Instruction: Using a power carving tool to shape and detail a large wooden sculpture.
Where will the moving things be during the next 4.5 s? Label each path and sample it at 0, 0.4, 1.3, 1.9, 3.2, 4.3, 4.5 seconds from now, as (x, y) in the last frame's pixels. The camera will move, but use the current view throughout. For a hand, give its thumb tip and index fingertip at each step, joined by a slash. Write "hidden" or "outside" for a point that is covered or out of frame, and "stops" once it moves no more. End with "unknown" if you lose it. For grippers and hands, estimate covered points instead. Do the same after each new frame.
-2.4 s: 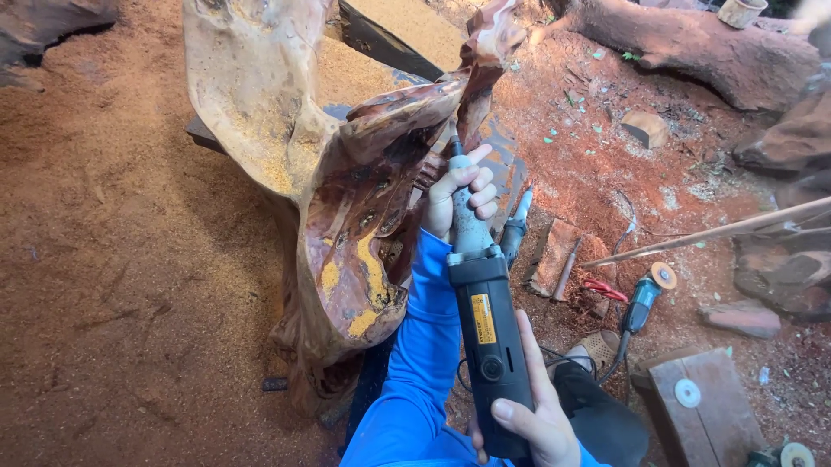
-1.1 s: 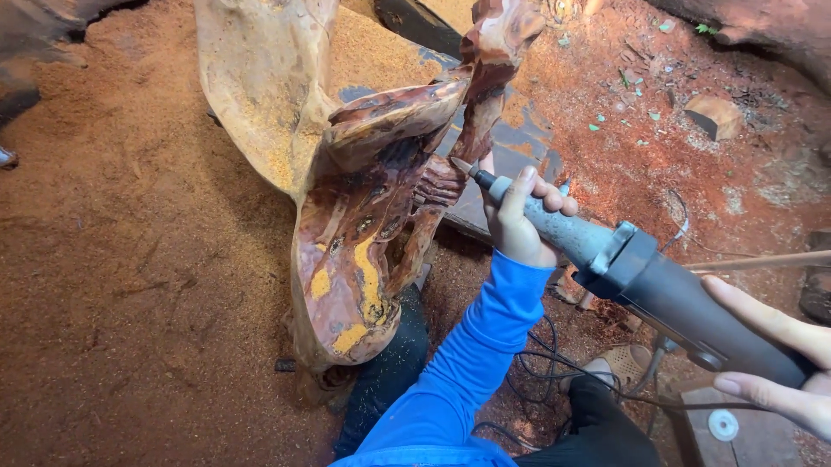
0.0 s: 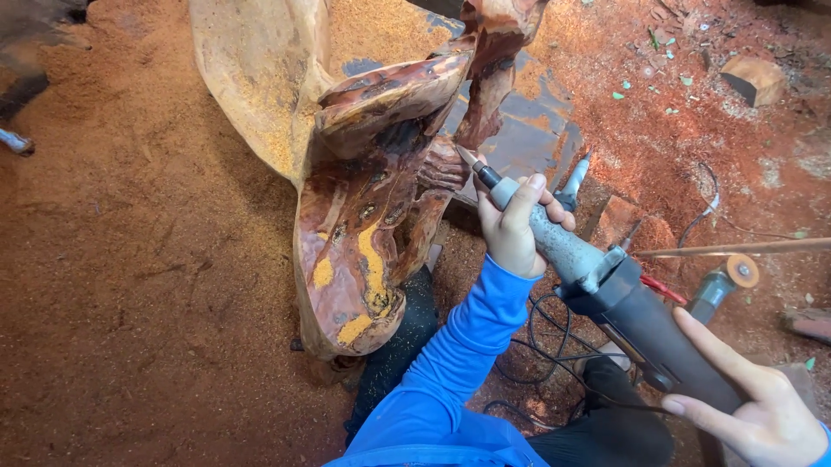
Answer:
black and grey die grinder: (613, 292) (614, 290) (638, 271) (666, 278) (576, 281) (529, 293) (530, 322)
left hand: (535, 179)/(482, 152) (538, 180)/(481, 151) (534, 165)/(490, 148) (564, 174)/(513, 155) (528, 197)/(475, 159) (538, 210)/(501, 171) (561, 242)/(557, 231)
right hand: (669, 405)/(674, 310) (673, 401)/(676, 306) (724, 392)/(718, 277) (747, 396)/(743, 286) (597, 352)/(606, 287) (526, 360)/(546, 305) (517, 389)/(527, 330)

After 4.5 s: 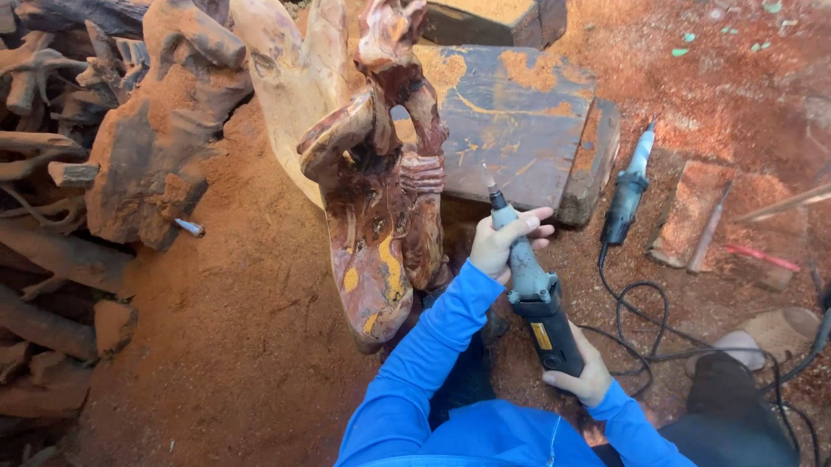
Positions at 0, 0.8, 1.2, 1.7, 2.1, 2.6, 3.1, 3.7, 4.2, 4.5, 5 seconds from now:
black and grey die grinder: (538, 302) (544, 316) (524, 291) (528, 287) (575, 298) (530, 259) (506, 265) (510, 275) (510, 278) (511, 278) (530, 280)
left hand: (534, 219)/(540, 210) (517, 211)/(517, 217) (496, 196)/(503, 199) (495, 194)/(501, 195) (512, 194)/(519, 205) (483, 178)/(484, 184) (468, 184)/(497, 163) (469, 189)/(480, 185) (465, 191)/(486, 178) (461, 191)/(491, 172) (490, 196)/(526, 174)
right hand: (545, 373)/(556, 316) (600, 463)/(603, 346) (576, 442)/(584, 319) (587, 453)/(591, 318) outside/(641, 338) (599, 415)/(572, 294) (563, 429)/(522, 315) outside/(536, 325) outside/(542, 328) outside/(557, 331) (604, 451)/(559, 329)

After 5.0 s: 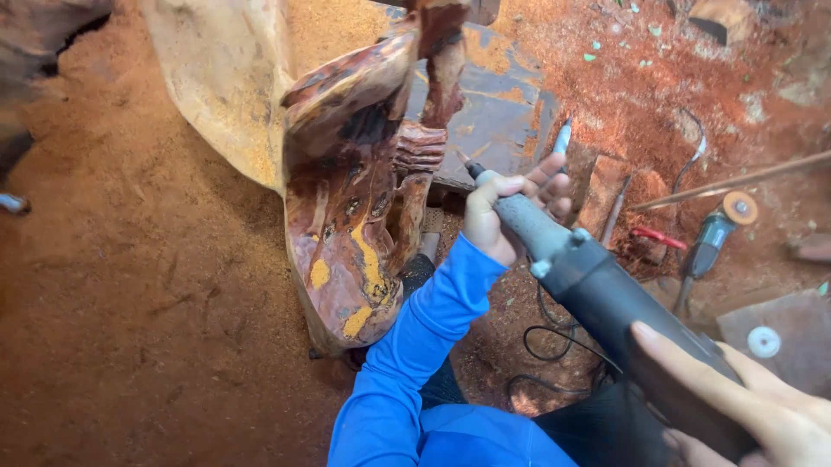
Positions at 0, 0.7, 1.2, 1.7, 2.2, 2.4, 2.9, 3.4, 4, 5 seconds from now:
black and grey die grinder: (580, 274) (564, 276) (561, 286) (561, 291) (581, 299) (555, 277) (552, 282) (552, 290) (559, 308) (606, 252)
left hand: (519, 182)/(558, 161) (503, 181)/(512, 191) (503, 187)/(513, 198) (501, 192)/(507, 204) (521, 204)/(556, 194) (503, 189)/(531, 179) (497, 190)/(532, 176) (497, 196)/(528, 182) (489, 212)/(518, 197) (526, 187)/(536, 193)
right hand: (678, 441)/(639, 327) (651, 441)/(613, 330) (659, 466)/(613, 345) outside/(612, 351) (661, 453)/(634, 357) (637, 436)/(607, 327) (641, 452)/(607, 338) outside/(604, 355) outside/(617, 374) (699, 336)/(666, 279)

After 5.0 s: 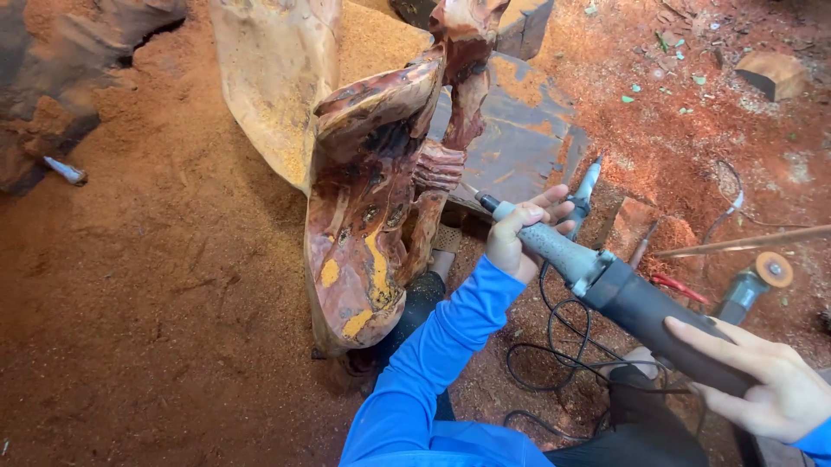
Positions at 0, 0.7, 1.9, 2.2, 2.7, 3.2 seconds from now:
black and grey die grinder: (613, 285) (493, 317) (504, 322) (506, 333) (527, 392) (455, 381)
left hand: (540, 211)/(549, 218) (490, 241)/(467, 212) (521, 250)/(509, 227) (529, 274)/(525, 271) (530, 326)/(521, 294) (474, 323)/(476, 327)
right hand: (704, 385)/(673, 322) (495, 383)/(511, 329) (492, 389)/(502, 337) (488, 389)/(507, 348) outside/(509, 459) outside/(441, 454)

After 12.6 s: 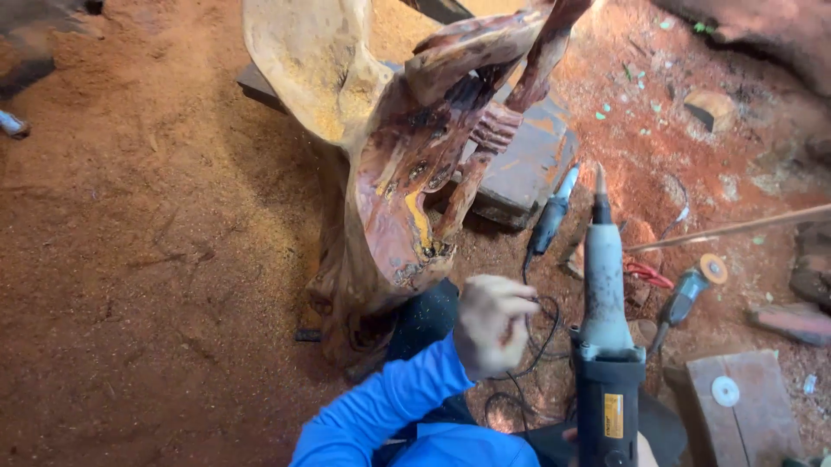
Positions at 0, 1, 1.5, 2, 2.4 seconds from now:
black and grey die grinder: (608, 363) (515, 318) (573, 295) (575, 264) (583, 257)
left hand: (519, 314)/(534, 312) (501, 217)/(496, 192) (519, 219)/(496, 184) (512, 195)/(484, 171) (526, 181)/(497, 157)
right hand: (608, 413)/(567, 436) (529, 425)/(557, 336) (616, 380)/(618, 299) (629, 347)/(621, 265) (630, 338)/(626, 256)

